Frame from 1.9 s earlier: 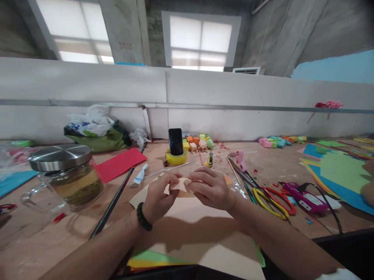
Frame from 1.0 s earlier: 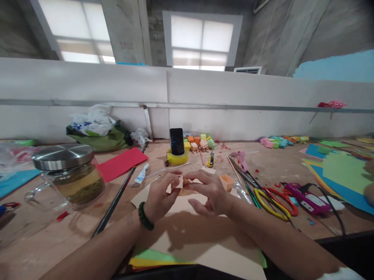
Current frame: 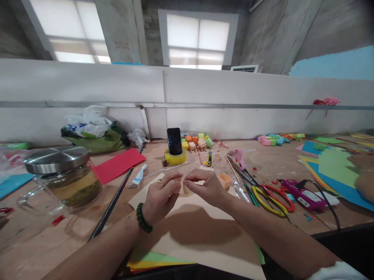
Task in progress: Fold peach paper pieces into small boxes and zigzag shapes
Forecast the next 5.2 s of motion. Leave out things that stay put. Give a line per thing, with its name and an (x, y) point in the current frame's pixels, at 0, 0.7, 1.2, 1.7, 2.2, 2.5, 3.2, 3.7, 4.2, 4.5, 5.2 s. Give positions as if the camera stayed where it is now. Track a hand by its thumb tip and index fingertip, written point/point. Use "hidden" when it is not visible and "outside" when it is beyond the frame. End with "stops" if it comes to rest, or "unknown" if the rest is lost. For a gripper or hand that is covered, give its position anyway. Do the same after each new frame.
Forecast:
small peach paper box: (183, 187) (186, 187) (184, 187) (181, 189) (186, 188) (186, 189) (183, 181) (184, 181) (178, 176) stops
left hand: (175, 185)/(179, 192) (176, 189)/(181, 191) (173, 188)/(182, 179) (178, 189)/(185, 192) (183, 187)/(186, 192) (182, 191)/(183, 196) (179, 181)/(182, 187) (176, 186)/(182, 185) (175, 181)/(182, 177) (175, 180)/(180, 177) (179, 183)/(183, 183)
right hand: (186, 181)/(184, 186) (186, 186)/(184, 188) (185, 185)/(184, 185) (185, 186)/(183, 191) (186, 190)/(178, 173) (189, 184)/(179, 173) (187, 178)/(189, 175) (189, 183)/(188, 181) (183, 176)/(188, 177) (183, 176)/(184, 178) (184, 181)/(184, 183)

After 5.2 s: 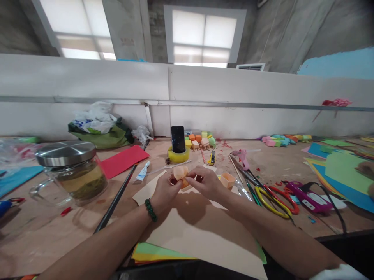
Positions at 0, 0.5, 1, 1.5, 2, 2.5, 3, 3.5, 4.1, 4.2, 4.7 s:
small peach paper box: (182, 176) (181, 176) (182, 180) (182, 182) (184, 186) (182, 184) (182, 182) (181, 180) (183, 181) (185, 182) (186, 184)
left hand: (182, 181)/(186, 181) (180, 177)/(183, 176) (181, 175)/(183, 172) (189, 183)/(186, 182) (186, 191)/(186, 194) (185, 188)/(187, 190) (180, 184)/(182, 190) (180, 176)/(185, 177) (183, 181)/(184, 174) (185, 184)/(186, 176) (183, 184)/(191, 177)
right hand: (188, 178)/(187, 181) (190, 181)/(189, 178) (186, 184)/(187, 182) (184, 196)/(186, 188) (188, 190)/(188, 191) (192, 185)/(188, 188) (190, 185)/(188, 188) (191, 181)/(188, 184) (196, 182)/(191, 186) (198, 182)/(194, 184) (196, 179)/(196, 185)

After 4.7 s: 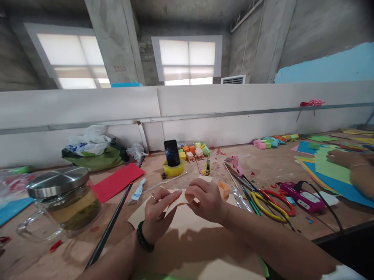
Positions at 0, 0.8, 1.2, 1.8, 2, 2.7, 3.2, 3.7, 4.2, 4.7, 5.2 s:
left hand: (176, 200)/(183, 191) (178, 203)/(183, 195) (179, 204)/(182, 198) (174, 202)/(177, 207) (178, 203)/(173, 201) (178, 202)/(185, 199) (179, 196)/(183, 191) (180, 198)/(184, 194) (176, 192)/(180, 189) (181, 196)/(184, 193) (179, 193)/(183, 195)
right hand: (189, 193)/(189, 199) (191, 198)/(188, 206) (189, 201)/(189, 206) (193, 199)/(188, 203) (193, 199)/(188, 205) (189, 198)/(186, 203) (188, 194)/(186, 200) (185, 192)/(183, 197) (184, 192)/(181, 188) (182, 196)/(184, 194) (185, 191)/(186, 193)

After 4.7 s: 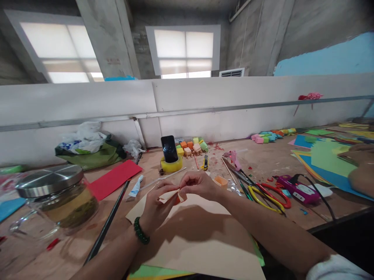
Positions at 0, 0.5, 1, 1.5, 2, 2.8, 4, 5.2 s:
small peach paper box: (175, 195) (172, 194) (177, 196) (177, 195) (178, 197) (181, 204) (182, 199) (185, 200)
left hand: (178, 192)/(181, 189) (176, 189)/(181, 191) (175, 190)/(179, 190) (177, 190)/(180, 191) (184, 194)/(183, 204) (184, 201)/(183, 209) (177, 202)/(186, 201) (178, 215)/(193, 191)
right hand: (179, 192)/(181, 190) (181, 187)/(183, 189) (182, 193)/(181, 191) (181, 192)/(182, 192) (179, 198)/(182, 197) (175, 194)/(178, 194) (179, 198)/(181, 197) (187, 196)/(184, 198)

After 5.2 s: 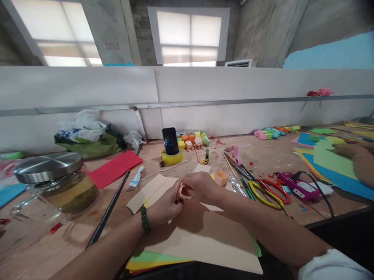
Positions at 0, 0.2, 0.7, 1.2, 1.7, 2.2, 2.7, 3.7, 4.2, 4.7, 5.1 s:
small peach paper box: (185, 191) (184, 190) (182, 189) (183, 188) (183, 186) (182, 187) (182, 186) (183, 187) (183, 186) (177, 179) (178, 182)
peach paper strip: (202, 169) (202, 169) (202, 169) (202, 169) (202, 169) (202, 169) (202, 169) (202, 169) (202, 169) (199, 173) (197, 176)
left hand: (178, 206)/(193, 183) (180, 203)/(189, 176) (181, 200)/(182, 168) (180, 201)/(182, 170) (180, 201)/(183, 171) (180, 203)/(187, 176) (182, 202)/(187, 176) (184, 182)/(189, 187) (183, 183)/(188, 182) (172, 177)/(180, 169) (174, 173)/(183, 175)
right hand: (187, 188)/(184, 190) (186, 187)/(183, 186) (184, 188)/(184, 190) (185, 185)/(183, 185) (187, 184)/(189, 186) (187, 186)/(188, 190) (188, 182)/(190, 186) (187, 185)/(183, 188) (188, 182)/(190, 187) (180, 182)/(185, 187) (179, 185)/(185, 187)

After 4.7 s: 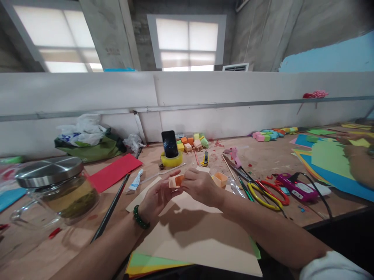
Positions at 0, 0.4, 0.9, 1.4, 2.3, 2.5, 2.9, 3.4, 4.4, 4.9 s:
small peach paper box: (176, 182) (178, 185) (227, 187) (222, 187) stops
peach paper strip: (199, 175) (197, 179) (195, 183) (196, 197) (190, 220) (191, 219) (187, 223) (185, 223) (185, 224) (190, 225)
left hand: (172, 179)/(180, 171) (174, 175)/(183, 178) (190, 195)/(189, 189) (181, 200)/(189, 199) (164, 220)/(165, 233) (167, 218)/(165, 234) (163, 229)/(168, 239) (163, 223)/(164, 234) (164, 220)/(162, 234) (164, 229)/(179, 220)
right hand: (180, 185)/(184, 190) (179, 188)/(184, 190) (242, 192)/(233, 199) (217, 198)/(209, 190) (215, 212)/(212, 219) (215, 214)/(212, 210) (211, 213)/(201, 209) (207, 209)/(208, 218) (206, 210)/(212, 221) (208, 210)/(208, 213)

